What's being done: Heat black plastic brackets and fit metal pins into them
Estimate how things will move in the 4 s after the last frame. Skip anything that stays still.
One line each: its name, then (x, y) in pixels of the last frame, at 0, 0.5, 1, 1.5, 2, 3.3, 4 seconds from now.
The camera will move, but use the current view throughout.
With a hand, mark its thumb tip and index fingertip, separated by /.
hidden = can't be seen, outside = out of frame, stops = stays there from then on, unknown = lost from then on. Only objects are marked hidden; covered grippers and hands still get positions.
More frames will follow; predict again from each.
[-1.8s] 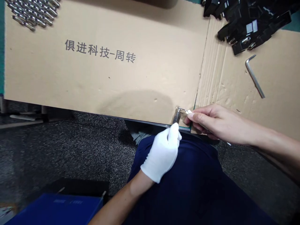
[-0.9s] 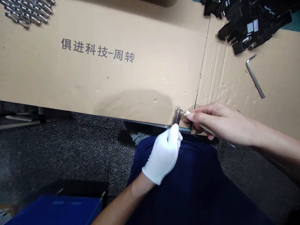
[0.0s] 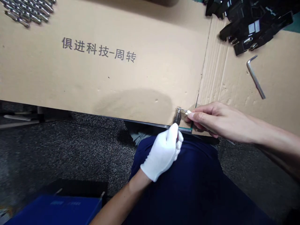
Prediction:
cream-handled pliers: (190, 114) (189, 114) (193, 115) (190, 117) (193, 116) (199, 115) (200, 117)
right hand: (189, 116)/(200, 130) (187, 117)/(198, 130) (191, 117)/(204, 130) (187, 116)/(187, 130) (188, 111)/(186, 125) (193, 114)/(197, 126) (196, 122)/(215, 129)

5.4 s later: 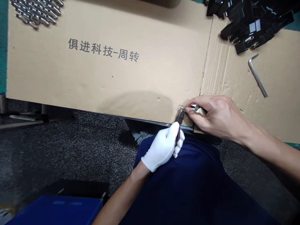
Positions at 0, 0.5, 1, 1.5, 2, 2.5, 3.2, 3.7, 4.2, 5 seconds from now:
red-handled cutting pliers: (180, 118) (180, 118) (179, 118) (180, 118) (182, 118) (183, 119) (179, 123) (177, 124) (174, 124) (150, 118)
cream-handled pliers: (200, 111) (200, 109) (198, 108) (197, 108) (194, 110) (220, 90) (216, 111) hidden outside (194, 149)
thin wire clip: (183, 107) (182, 106) (181, 106) (182, 106) (188, 98) (197, 87) hidden hidden hidden hidden
right hand: (192, 112)/(185, 111) (191, 110)/(184, 112) (190, 110)/(183, 110) (190, 109)/(184, 107) (191, 105)/(186, 105) (202, 93)/(195, 89) (204, 113)/(204, 116) unknown

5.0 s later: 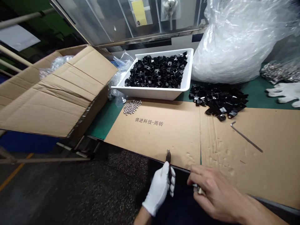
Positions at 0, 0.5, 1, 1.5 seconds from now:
red-handled cutting pliers: (168, 160) (172, 169) (177, 168) (182, 169)
cream-handled pliers: (200, 190) (204, 162) (212, 163) (212, 161)
small metal pin: hidden (172, 154) (177, 154) (182, 155)
thin wire clip: hidden (185, 156) (191, 154) (191, 153)
left hand: (167, 162)/(174, 175) (165, 169)/(178, 199) (168, 170)/(183, 202) (173, 168)/(190, 201)
right hand: (200, 191)/(192, 191) (190, 159)/(186, 160) (197, 156)/(193, 157) (198, 154)/(194, 155)

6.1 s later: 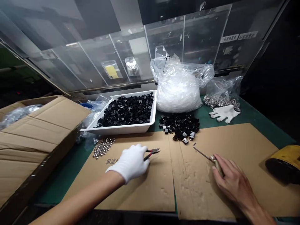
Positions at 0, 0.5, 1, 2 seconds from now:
red-handled cutting pliers: (151, 152) (175, 139) (166, 134) (184, 136)
cream-handled pliers: (217, 165) (224, 167) stops
left hand: (150, 158)/(147, 154) (172, 144)/(168, 139) (165, 141)/(159, 137) (179, 139)/(176, 135)
right hand: (214, 168)/(213, 155) (222, 169)/(221, 157) stops

